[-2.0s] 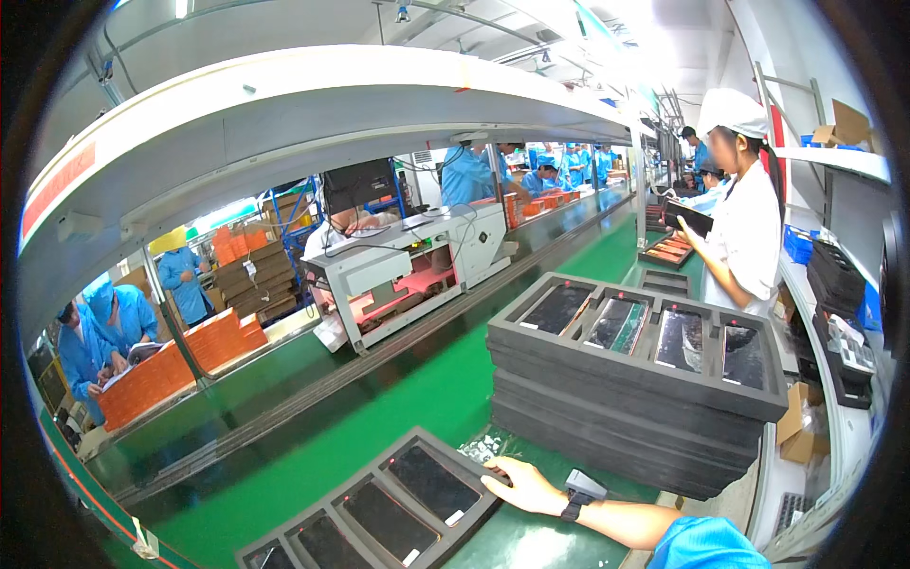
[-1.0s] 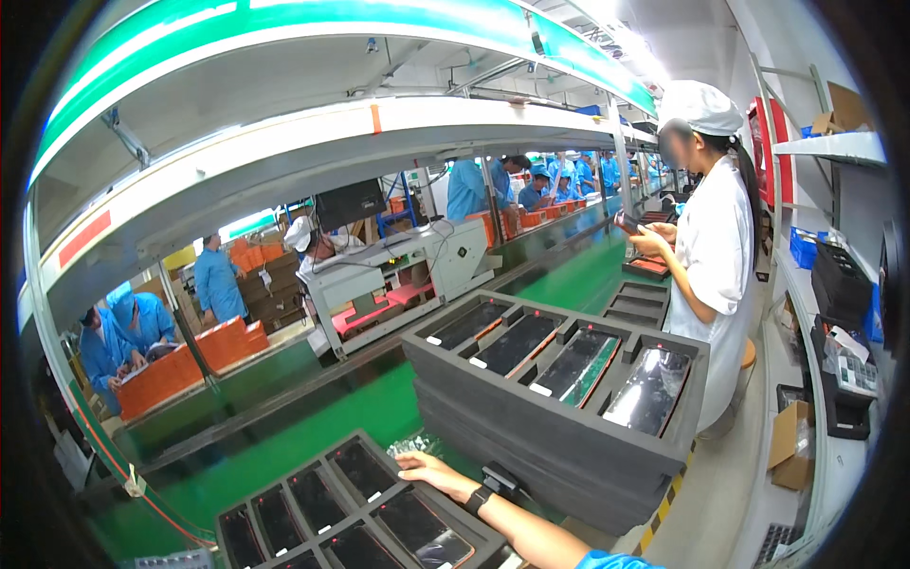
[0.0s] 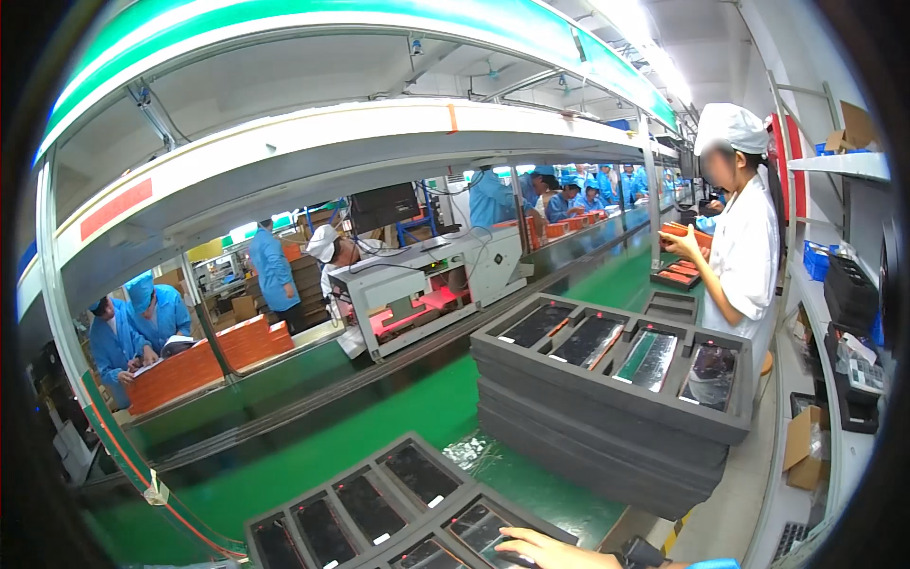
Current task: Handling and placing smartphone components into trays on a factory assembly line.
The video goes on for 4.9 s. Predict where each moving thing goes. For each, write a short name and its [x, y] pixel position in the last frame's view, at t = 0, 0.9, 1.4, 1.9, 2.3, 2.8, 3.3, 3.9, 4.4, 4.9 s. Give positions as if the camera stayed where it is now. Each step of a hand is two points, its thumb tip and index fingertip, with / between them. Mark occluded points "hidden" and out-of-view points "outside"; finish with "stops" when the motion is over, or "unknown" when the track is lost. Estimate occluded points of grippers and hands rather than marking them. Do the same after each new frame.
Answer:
bunch of orange smartphones: [462, 549] outside outside outside outside outside outside outside outside outside
right hand: outside/[504, 551] [513, 553]/[498, 525] outside/[451, 557] outside/[437, 562] outside/[439, 553] outside/[445, 548] outside/[427, 559] outside outside/[461, 557] outside

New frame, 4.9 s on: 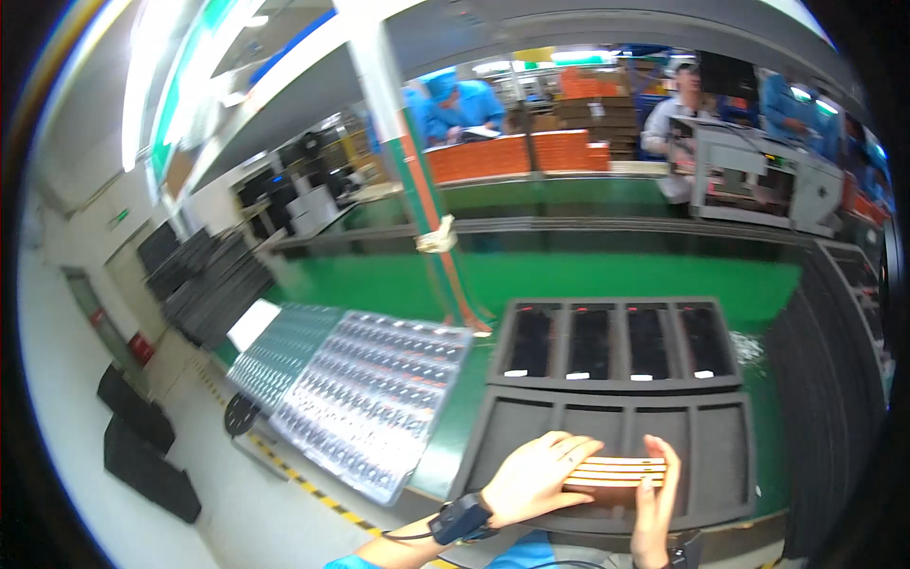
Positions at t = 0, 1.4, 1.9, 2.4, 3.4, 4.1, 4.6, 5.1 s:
bunch of orange smartphones: [614, 477] [596, 468] stops
small SIM card tray: hidden hidden hidden hidden hidden hidden [521, 425] [540, 422]
left hand: [588, 496]/[600, 441] [326, 443]/[320, 442] [312, 438]/[309, 437] [314, 435]/[310, 435] [293, 421]/[292, 420] [304, 421]/[301, 420] [519, 429]/[512, 422] [535, 441]/[536, 427]

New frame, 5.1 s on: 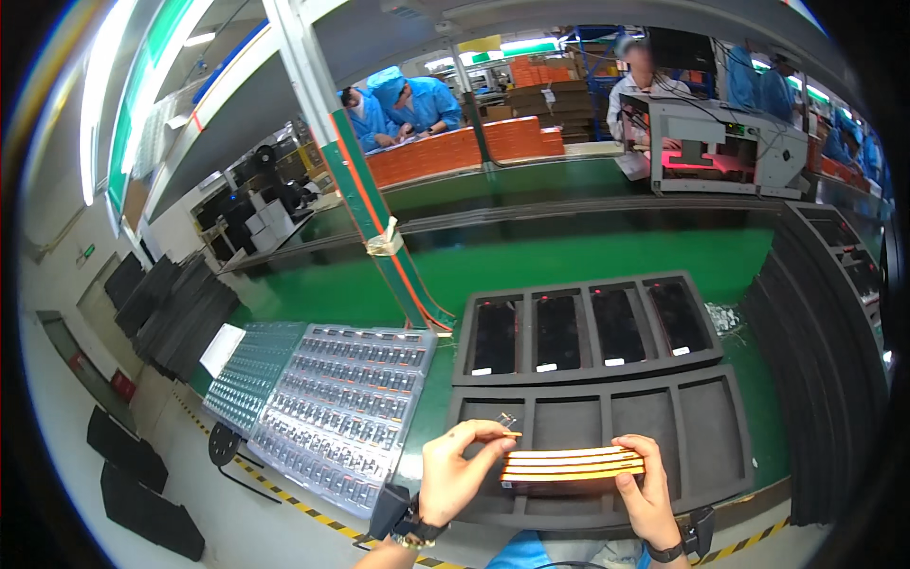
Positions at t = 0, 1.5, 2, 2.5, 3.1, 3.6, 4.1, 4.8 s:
small SIM card tray: [508, 422] [612, 440] [617, 445] hidden hidden hidden hidden hidden
left hand: [505, 443]/[504, 428] [613, 433]/[607, 427] [615, 442]/[617, 426] [610, 463]/[621, 448] [558, 444]/[568, 413] [477, 431]/[466, 421] [473, 433]/[468, 426] [599, 456]/[615, 438]

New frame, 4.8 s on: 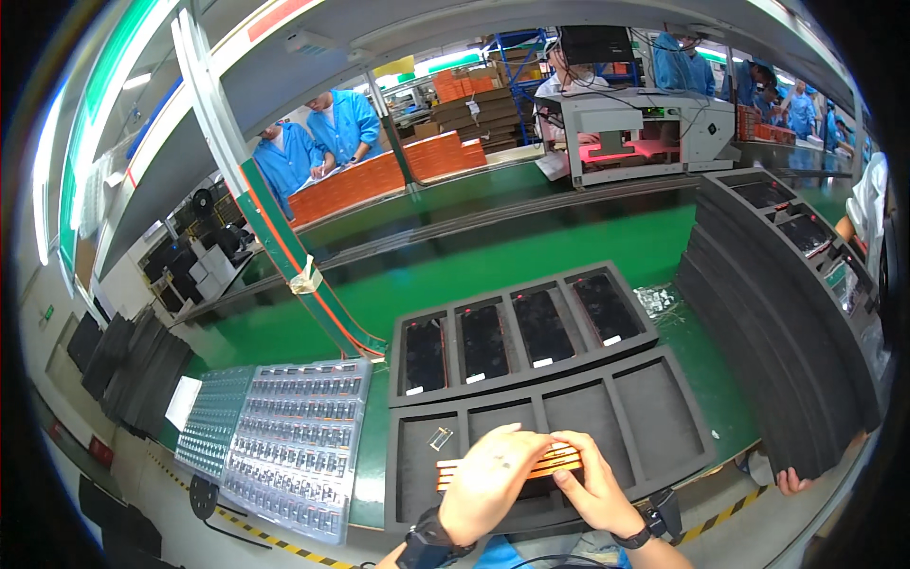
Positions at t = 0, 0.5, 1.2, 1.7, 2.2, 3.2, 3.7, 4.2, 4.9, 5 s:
left hand: [533, 458]/[544, 439] [550, 473]/[564, 446] [462, 435]/[466, 411] [452, 448]/[439, 436] [441, 439]/[432, 439] [553, 459]/[558, 439] [560, 475]/[575, 442] [554, 475]/[575, 442] [530, 485]/[535, 458] [474, 443]/[476, 426]

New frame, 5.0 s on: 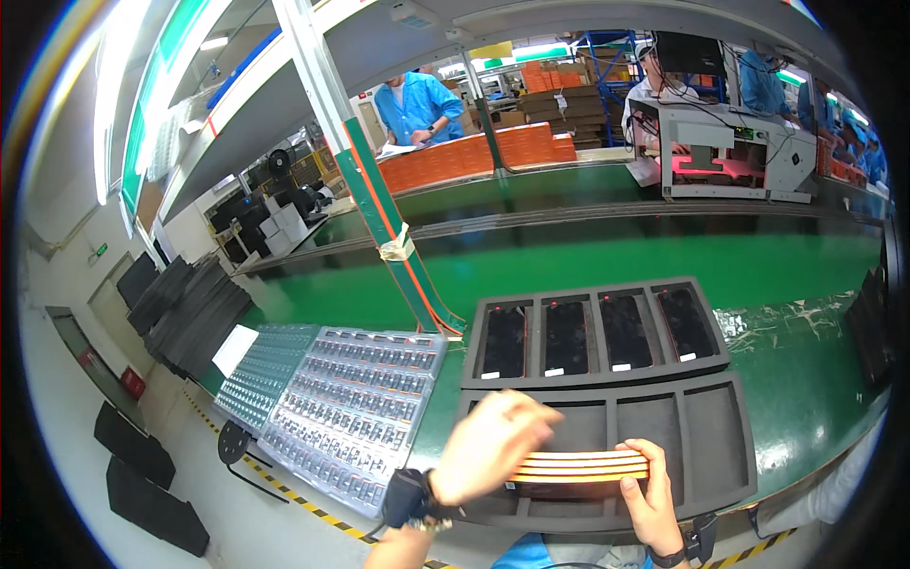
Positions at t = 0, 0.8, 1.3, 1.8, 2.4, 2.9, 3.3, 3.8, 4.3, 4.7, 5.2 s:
bunch of orange smartphones: [576, 468] [579, 469] [576, 471] [576, 469] [578, 459] [621, 462] [612, 459] [609, 457] [563, 395] [583, 440] [598, 439]
small SIM card tray: [510, 427] [544, 443] [610, 453] hidden hidden hidden hidden hidden hidden hidden hidden
left hand: [541, 438]/[546, 421] [545, 446]/[543, 432] [610, 461]/[599, 463] [612, 480]/[616, 454] [609, 477]/[619, 466] [609, 487]/[616, 469] [584, 505]/[608, 472] [558, 502]/[592, 447] [557, 439]/[559, 424] [538, 477]/[564, 474] [547, 480]/[556, 467]
right hand: [620, 478]/[630, 443] [617, 480]/[627, 447] [611, 483]/[621, 447] [637, 475]/[622, 444] [625, 473]/[612, 446] [626, 472]/[613, 447] [626, 474]/[614, 448] [622, 474]/[613, 446] [588, 483]/[609, 440] [590, 496]/[612, 451] [595, 500]/[608, 465]

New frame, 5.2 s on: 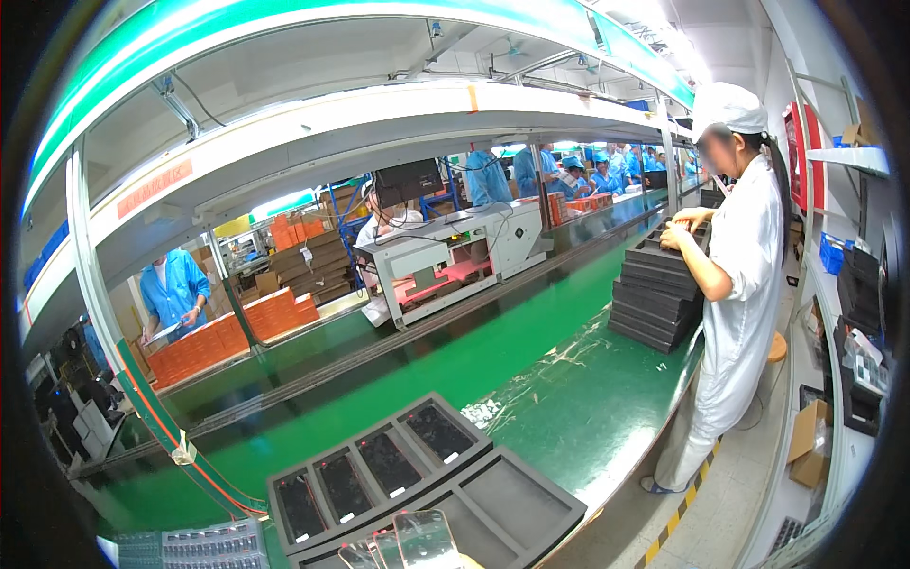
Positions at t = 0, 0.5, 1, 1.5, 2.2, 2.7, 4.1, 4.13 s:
black foam tray: [448, 526] [448, 526] [448, 526] [448, 526] [443, 545] [602, 490] [605, 411] [605, 409]
bunch of orange smartphones: [405, 548] [428, 533] [409, 546] [427, 547] [444, 549] [608, 490] [606, 411] [606, 409]
left hand: outside outside outside outside outside [436, 551]/[465, 526] outside outside
right hand: outside/[430, 560] [474, 539]/[477, 503] [459, 554]/[460, 521] [523, 521]/[526, 481] [584, 505]/[585, 474] [735, 488]/[722, 479] [681, 469]/[689, 458] [680, 465]/[689, 455]

